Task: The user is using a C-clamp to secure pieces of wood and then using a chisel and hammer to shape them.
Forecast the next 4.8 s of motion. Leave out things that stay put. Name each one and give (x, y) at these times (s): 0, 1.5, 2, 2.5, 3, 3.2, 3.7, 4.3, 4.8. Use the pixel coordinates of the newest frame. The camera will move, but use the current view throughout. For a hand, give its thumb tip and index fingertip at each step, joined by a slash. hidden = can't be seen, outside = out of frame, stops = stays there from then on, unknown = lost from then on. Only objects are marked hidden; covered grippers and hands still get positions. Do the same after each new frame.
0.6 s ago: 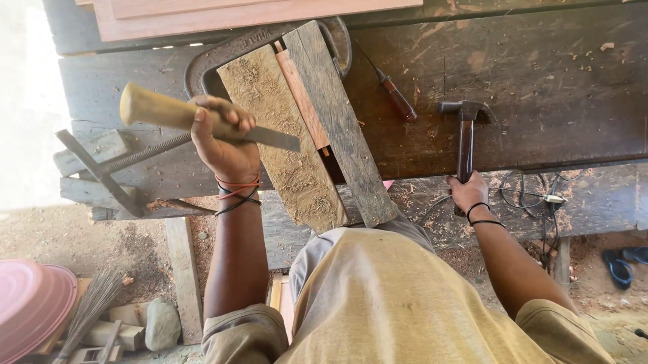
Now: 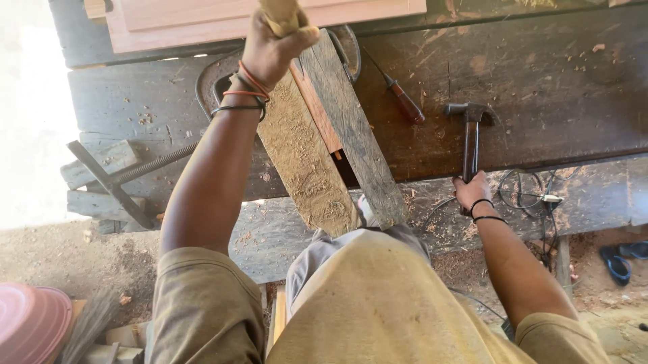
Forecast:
chisel with wooden handle: (282, 22) (287, 19) (234, 1) (244, 30) (247, 36) (250, 39) (259, 41) (271, 32) (265, 41)
claw hammer: (471, 144) (458, 150) (435, 148) (387, 160) (399, 158) (400, 155) (399, 152) (335, 38) (310, 45)
left hand: (315, 28)/(307, 32) (318, 32)/(308, 34) outside (269, 20)/(260, 22) (271, 26)/(262, 26) (278, 29)/(270, 31) (288, 36)/(280, 36) (299, 31)/(292, 19) (297, 40)/(288, 22)
right hand: (455, 177)/(470, 177) (420, 191)/(429, 194) (411, 194)/(421, 195) (393, 204)/(404, 200) (397, 202)/(405, 197) (396, 200)/(406, 196) (394, 197)/(404, 197) (362, 121)/(383, 110) (361, 110)/(379, 92)

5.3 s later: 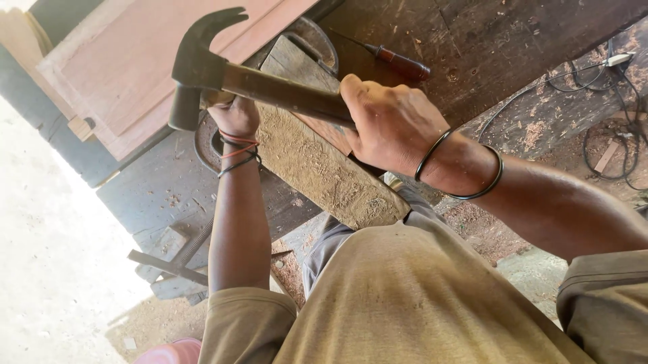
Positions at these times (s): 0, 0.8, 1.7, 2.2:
chisel with wooden handle: (218, 98) (215, 90) (214, 95) (215, 78)
claw hammer: (261, 87) (273, 75) (261, 81) (258, 55)
left hand: (247, 76)/(237, 67) (237, 77)/(236, 73) (249, 78)/(235, 64) (239, 63)/(236, 62)
right hand: (350, 120)/(360, 99) (354, 122)/(367, 96) (343, 115)/(358, 91) (356, 106)/(364, 78)

